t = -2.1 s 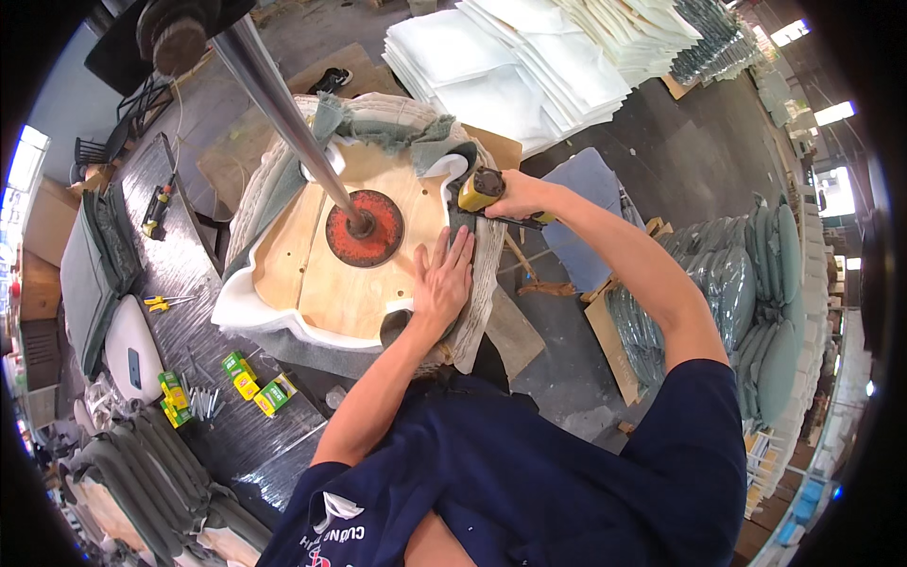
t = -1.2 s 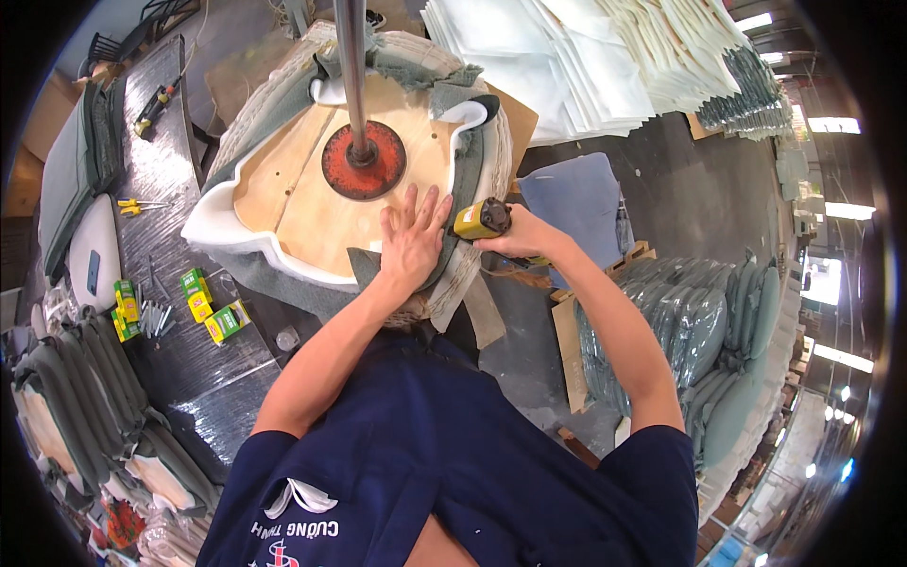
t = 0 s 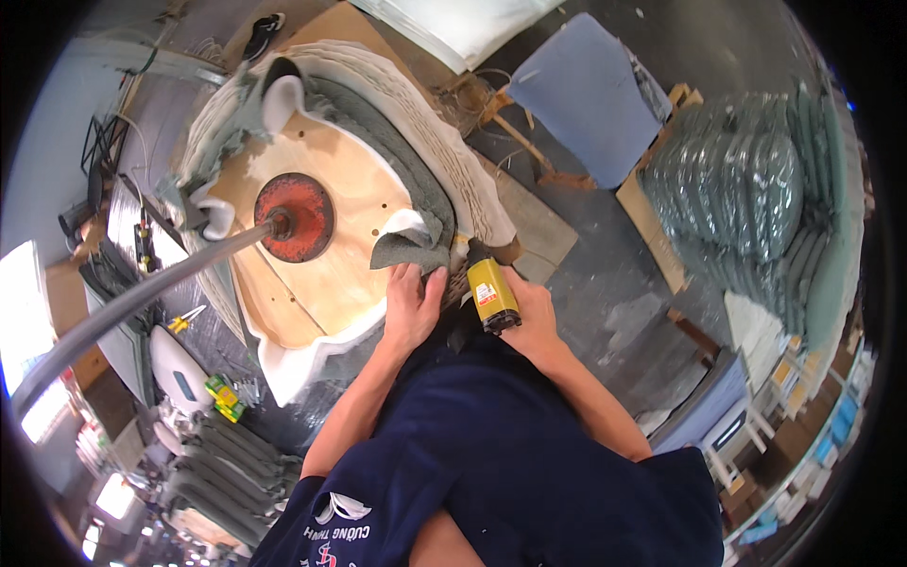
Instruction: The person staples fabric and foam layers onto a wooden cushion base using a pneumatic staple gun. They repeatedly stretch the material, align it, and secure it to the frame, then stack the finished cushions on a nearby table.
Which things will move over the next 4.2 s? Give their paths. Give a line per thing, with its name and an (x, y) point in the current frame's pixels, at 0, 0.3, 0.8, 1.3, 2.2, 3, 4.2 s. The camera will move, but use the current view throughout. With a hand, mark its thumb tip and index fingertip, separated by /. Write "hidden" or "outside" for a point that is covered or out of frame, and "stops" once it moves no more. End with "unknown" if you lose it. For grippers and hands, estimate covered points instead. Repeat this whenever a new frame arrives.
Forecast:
yellow pneumatic staple gun: (490, 291) (486, 270) (469, 231) (470, 216) (453, 199) (474, 174) (480, 171)
gray-green seat cushion with wooden base: (315, 234) (317, 221) (317, 201) (316, 192) (307, 201) (311, 212) (340, 230)
left hand: (442, 274)/(433, 269) (409, 210)/(422, 228) (393, 186)/(424, 200) (392, 173)/(423, 187) (409, 121)/(413, 151) (397, 164)/(403, 148) (389, 358)/(385, 363)
right hand: (485, 311)/(489, 272) (480, 290)/(487, 227) (461, 258)/(465, 192) (474, 237)/(463, 170) (458, 234)/(451, 164) (462, 199)/(458, 151) (488, 184)/(466, 142)

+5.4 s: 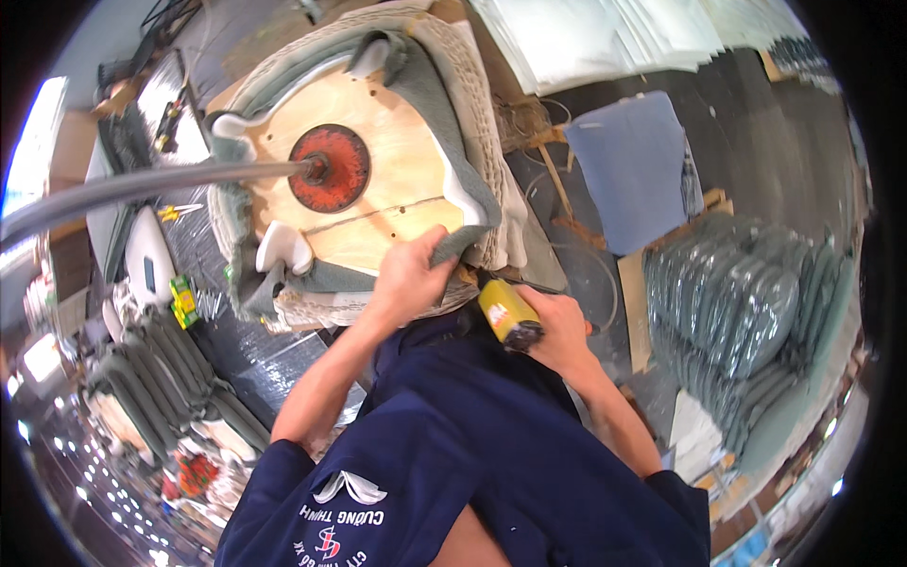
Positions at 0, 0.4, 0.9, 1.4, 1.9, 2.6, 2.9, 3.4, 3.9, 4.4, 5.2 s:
yellow pneumatic staple gun: (507, 313) (452, 295) (474, 318) (441, 294) (456, 262) (460, 252) (460, 297) (480, 305) (466, 272) (474, 195) (478, 62)
gray-green seat cushion with wooden base: (354, 184) (351, 176) (350, 171) (347, 170) (348, 182) (354, 179) (358, 177) (355, 177) (350, 177) (351, 172) (360, 164)
left hand: (449, 261)/(445, 248) (418, 248)/(412, 240) (424, 259)/(407, 249) (388, 270)/(367, 272) (392, 280)/(385, 280) (393, 274)/(387, 279) (396, 272)/(388, 278) (392, 272)/(382, 279) (390, 276)/(380, 284) (391, 272)/(383, 278) (482, 168)/(477, 129)
right hand: (503, 329)/(511, 293) (462, 321)/(475, 289) (469, 338)/(483, 308) (453, 320)/(463, 297) (476, 281)/(463, 253) (459, 279)/(454, 257) (456, 318)/(457, 297) (464, 325)/(469, 303) (467, 297)/(468, 279) (483, 221)/(474, 192) (481, 92)/(491, 84)

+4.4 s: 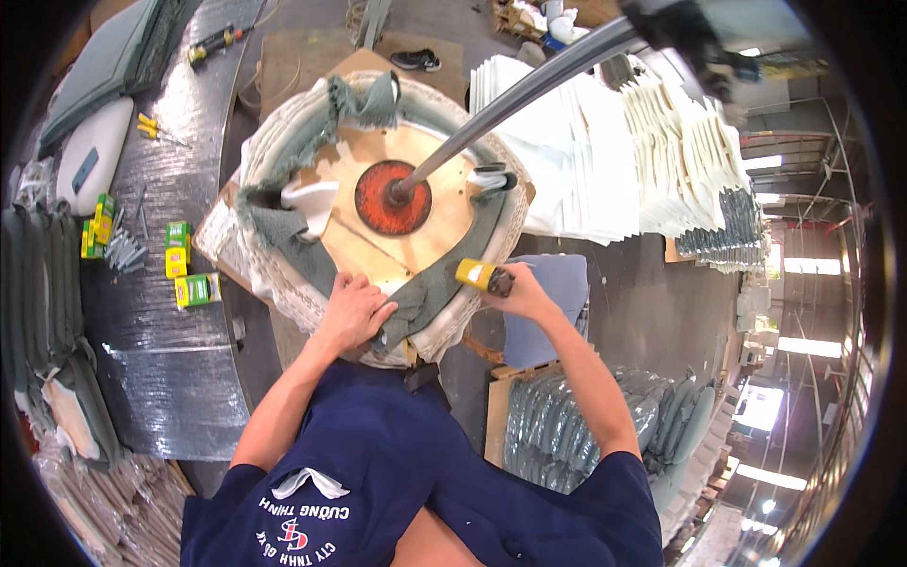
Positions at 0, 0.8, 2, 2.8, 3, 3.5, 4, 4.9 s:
yellow pneumatic staple gun: (483, 276) (517, 191) (491, 263) (493, 284) (417, 280) (438, 328) (368, 323) (612, 367)
strip of metal staples: hidden hidden hidden hidden hidden (140, 241) (165, 212) hidden
left hand: (393, 309)/(378, 312) (489, 261)/(497, 234) (450, 260)/(463, 226) (443, 315)/(433, 303) (300, 317)/(301, 310) (158, 232)/(146, 232) (170, 223)/(167, 222) (518, 363)/(562, 340)
right hand: (483, 296)/(482, 275) (509, 211)/(514, 209) (480, 283)/(482, 265) (464, 294)/(462, 276) (418, 307)/(422, 285) (424, 331)/(414, 303) (357, 334)/(363, 303) (610, 387)/(577, 343)

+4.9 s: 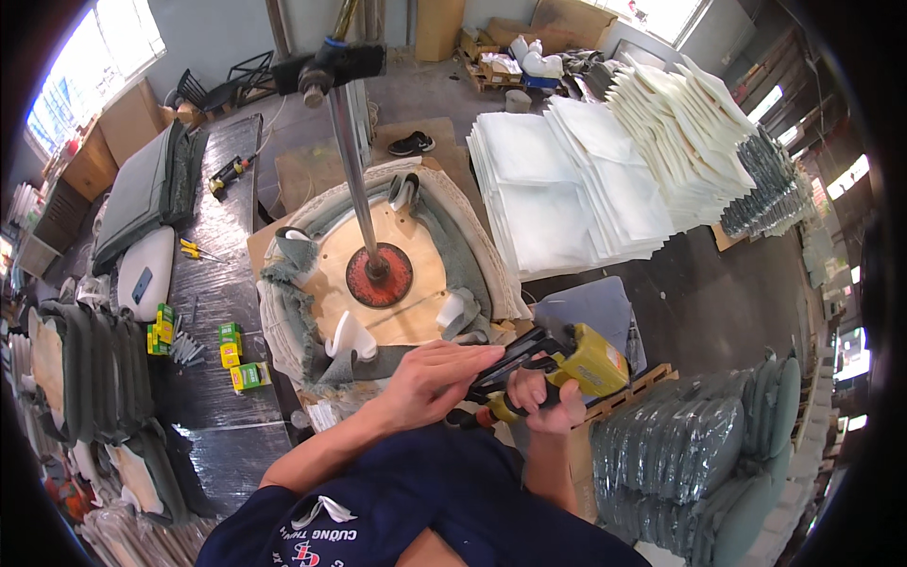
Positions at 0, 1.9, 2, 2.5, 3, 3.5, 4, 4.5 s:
yellow pneumatic staple gun: (578, 366) (504, 291) (508, 272) (482, 246) (478, 231) (484, 263) (483, 301) (497, 375)
cream padded rotating support: (385, 283) (380, 300) (382, 299) (378, 300) (384, 296) stops
left hand: (469, 381)/(500, 348) (371, 373)/(355, 341) (356, 364)/(346, 333) (330, 346)/(335, 321) (490, 329)/(482, 287) (472, 341)/(456, 301) (428, 369)/(420, 336) (457, 356)/(459, 350)
right hand: (581, 388)/(531, 350) (493, 313)/(498, 302) (502, 290)/(504, 272) (484, 263)/(487, 251) (479, 253)/(477, 242) (485, 288)/(489, 277) (489, 322)/(490, 307) (484, 383)/(492, 372)

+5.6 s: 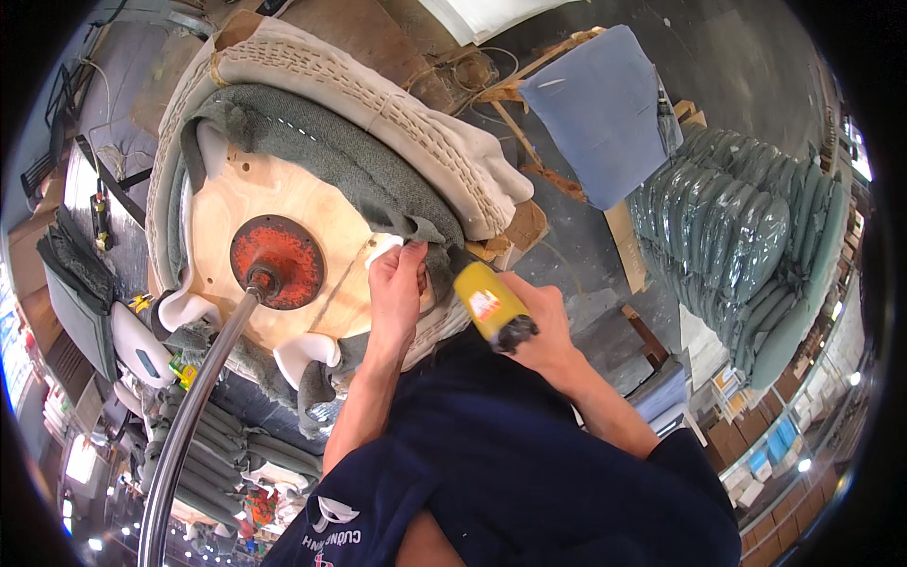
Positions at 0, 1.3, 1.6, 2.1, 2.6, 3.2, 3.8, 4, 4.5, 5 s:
yellow pneumatic staple gun: (492, 305) (511, 231) (488, 214) (464, 182) (518, 183) (458, 101) (467, 150) (469, 167) (468, 221) (453, 269)
gray-green seat cushion with wooden base: (291, 255) (303, 260) (299, 257) (298, 248) (298, 270) (299, 245) (314, 225) (316, 223) (313, 245) (303, 279)
cream padded rotating support: (323, 227) (327, 240) (323, 243) (326, 244) (316, 268) (306, 285) (300, 293) stops
left hand: (419, 239)/(418, 268) (444, 201)/(427, 194) (445, 189)/(431, 178) (433, 151)/(431, 140) (453, 303)/(447, 265) (472, 237)/(447, 190) (460, 233)/(421, 190) (466, 246)/(441, 203) (444, 292)/(418, 257) (413, 349)/(387, 325)
right hand: (480, 325)/(487, 285) (493, 263)/(499, 242) (477, 257)/(483, 237) (458, 224)/(480, 223) (505, 221)/(506, 183) (459, 141)/(472, 121) (463, 185)/(481, 174) (464, 205)/(474, 183) (462, 259)/(471, 233) (462, 302)/(452, 263)

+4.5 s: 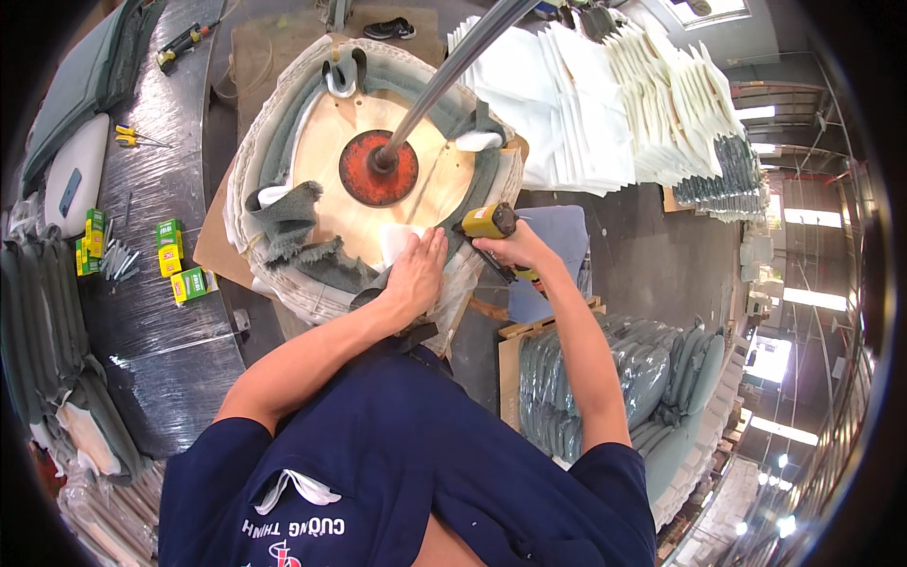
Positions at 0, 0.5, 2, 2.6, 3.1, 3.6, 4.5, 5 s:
yellow pneumatic staple gun: (489, 224) (463, 252) hidden hidden hidden hidden hidden hidden
gray-green seat cushion with wooden base: (374, 187) (373, 189) (385, 180) (382, 189) (379, 194) (257, 401) (234, 427) (227, 426)
left hand: (435, 278)/(439, 238) (397, 304)/(403, 261) (412, 345)/(403, 323) (355, 280)/(329, 249) (353, 277)/(346, 272) (223, 514)/(222, 514) (246, 412)/(213, 418) (249, 409)/(225, 412)
right hand: (475, 244)/(480, 239) (457, 277)/(460, 250) (456, 249)/(465, 216) (457, 263)/(467, 228) (476, 265)/(479, 248) (361, 345)/(352, 303) (200, 405)/(176, 389) (218, 468)/(198, 460)

